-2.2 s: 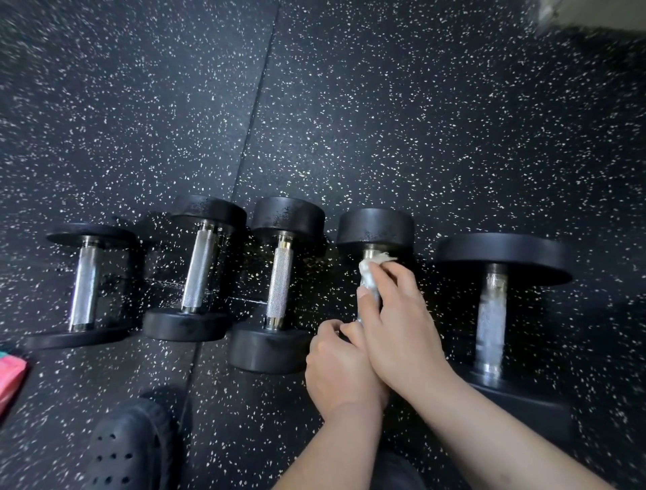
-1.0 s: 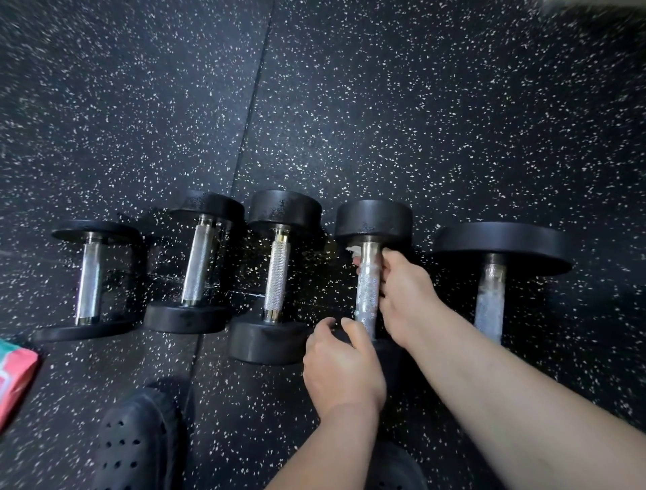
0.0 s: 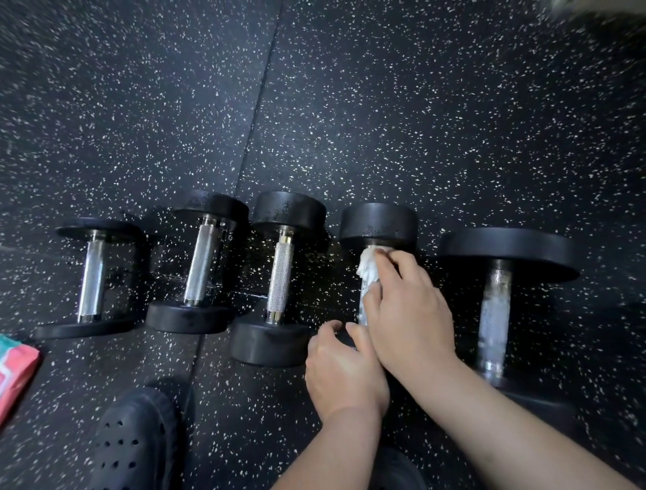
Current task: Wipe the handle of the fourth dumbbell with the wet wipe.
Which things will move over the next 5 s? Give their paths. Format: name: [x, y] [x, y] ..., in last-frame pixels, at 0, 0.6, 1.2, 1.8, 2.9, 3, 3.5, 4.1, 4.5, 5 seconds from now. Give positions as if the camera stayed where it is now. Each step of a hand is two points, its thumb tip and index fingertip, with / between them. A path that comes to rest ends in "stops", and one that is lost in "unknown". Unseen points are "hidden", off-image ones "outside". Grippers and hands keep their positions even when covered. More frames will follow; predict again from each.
white wet wipe: [368, 264] [368, 250] [380, 265] [361, 270] [360, 269] [371, 271] [356, 259] [355, 281] [372, 279] [387, 275]
right hand: [377, 285]/[376, 257] [371, 281]/[370, 252] [373, 271]/[383, 260] [381, 270]/[356, 272] [367, 271]/[358, 275] [382, 262]/[368, 273] [370, 283]/[365, 277] [364, 298]/[363, 295] [378, 292]/[377, 287] [382, 279]/[375, 278]

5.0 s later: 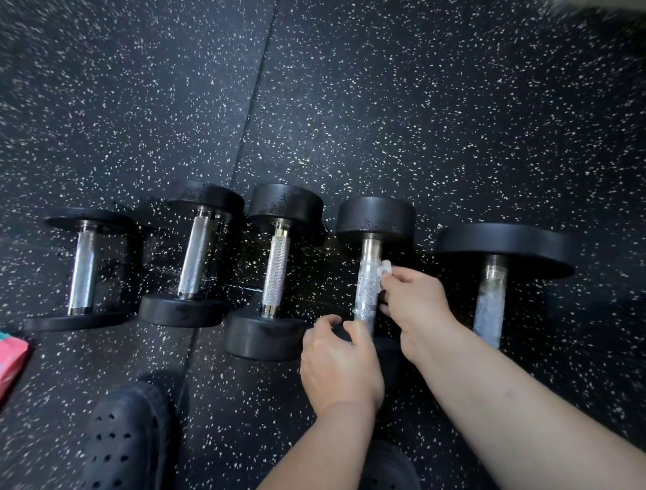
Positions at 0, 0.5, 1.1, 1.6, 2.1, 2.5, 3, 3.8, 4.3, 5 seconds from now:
white wet wipe: [384, 270] [371, 274] [359, 282] [361, 273] [358, 281] [353, 288] [357, 282] [375, 280] [367, 290] [357, 286]
left hand: [345, 319]/[342, 315] [344, 320]/[343, 316] [344, 320]/[343, 316] [342, 319]/[337, 311] [324, 331]/[327, 313] [318, 332]/[328, 314] [321, 333]/[328, 314] stops
right hand: [379, 273]/[371, 272] [381, 270]/[364, 282] [378, 276]/[355, 279] [368, 273]/[368, 269] [362, 272]/[348, 263] [362, 275]/[354, 270] [368, 284]/[372, 281] [386, 288]/[379, 307] [399, 261]/[367, 278] [390, 259]/[370, 275]

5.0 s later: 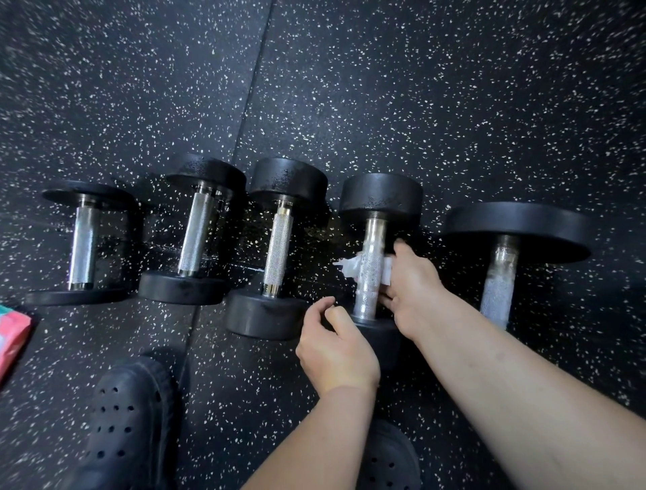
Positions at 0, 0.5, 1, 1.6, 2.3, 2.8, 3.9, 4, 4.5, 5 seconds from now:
white wet wipe: [361, 268] [361, 269] [359, 270] [364, 269] [365, 271] [370, 269] [354, 282] [349, 288] [359, 262] [375, 278]
right hand: [395, 240]/[374, 256] [399, 238]/[363, 264] [400, 237]/[374, 259] [358, 265]/[388, 259] [361, 269]/[364, 268] [363, 264]/[377, 255] [358, 280]/[359, 282] [358, 284]/[362, 290] [382, 267]/[373, 265] [390, 281]/[380, 277]

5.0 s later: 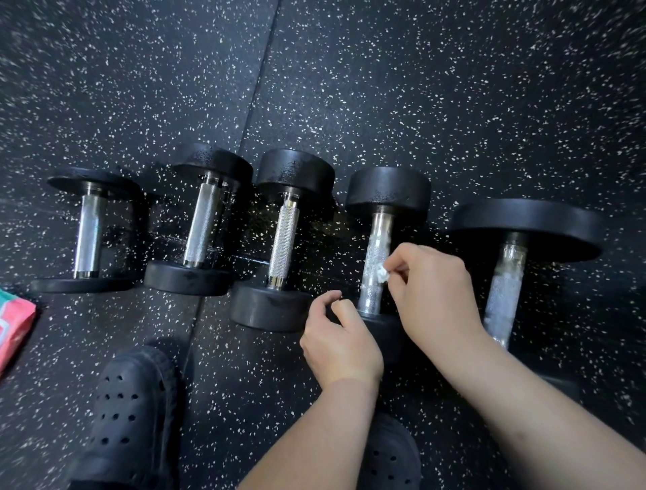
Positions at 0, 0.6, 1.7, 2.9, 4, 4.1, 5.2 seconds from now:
white wet wipe: [382, 273] [389, 278] [379, 276] [363, 278] [361, 283] [366, 284] [360, 303]
right hand: [397, 276]/[386, 272] [400, 259]/[379, 278] [379, 277]/[376, 270] [370, 274]/[370, 274] [398, 252]/[370, 273] [401, 260]/[373, 276] [366, 303]/[368, 297]

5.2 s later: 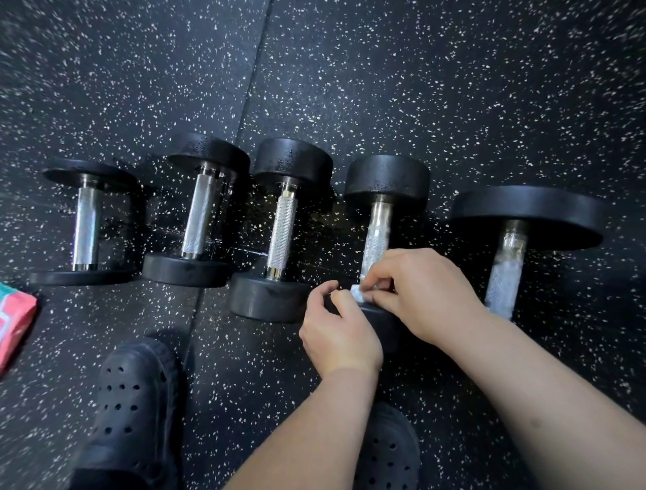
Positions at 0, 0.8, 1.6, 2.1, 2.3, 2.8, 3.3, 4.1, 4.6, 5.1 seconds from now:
white wet wipe: [358, 293] [382, 288] [374, 292] [355, 292] [358, 279] [358, 279] [358, 278] [358, 280] [360, 265] [387, 269]
left hand: [332, 292]/[338, 279] [333, 294]/[339, 279] [335, 287]/[324, 279] [404, 330]/[324, 293] [413, 332]/[332, 304] [414, 333]/[340, 309] [412, 332]/[339, 311] stops
right hand: [364, 293]/[366, 287] [382, 292]/[379, 273] [372, 295]/[381, 288] [353, 284]/[344, 280] [356, 266]/[353, 269] [352, 279]/[358, 282] [358, 274]/[356, 272] [381, 251]/[366, 263] [416, 211]/[384, 253] [385, 277]/[389, 259]

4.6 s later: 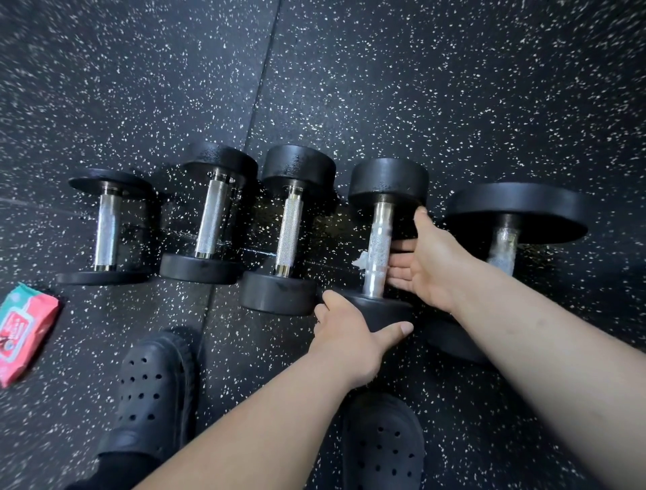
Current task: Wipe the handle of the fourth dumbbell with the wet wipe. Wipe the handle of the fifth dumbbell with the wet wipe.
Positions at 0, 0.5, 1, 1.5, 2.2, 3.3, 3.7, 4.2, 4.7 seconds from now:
white wet wipe: [362, 262] [388, 264] [370, 286] [432, 283] outside [542, 256] [525, 239] [528, 236] [517, 235]
left hand: [411, 323]/[346, 308] [409, 322]/[344, 307] [409, 322]/[335, 300] [422, 344]/[353, 292] outside/[551, 421] [466, 283]/[450, 292] [458, 287]/[453, 292] [465, 288]/[451, 287] [463, 289]/[452, 285]
right hand: [413, 209]/[385, 251] [386, 271]/[389, 255] [385, 288]/[380, 281] [445, 282]/[450, 271] outside [547, 257]/[564, 261] [538, 246]/[531, 240] [530, 263]/[523, 230] [514, 273]/[509, 233]

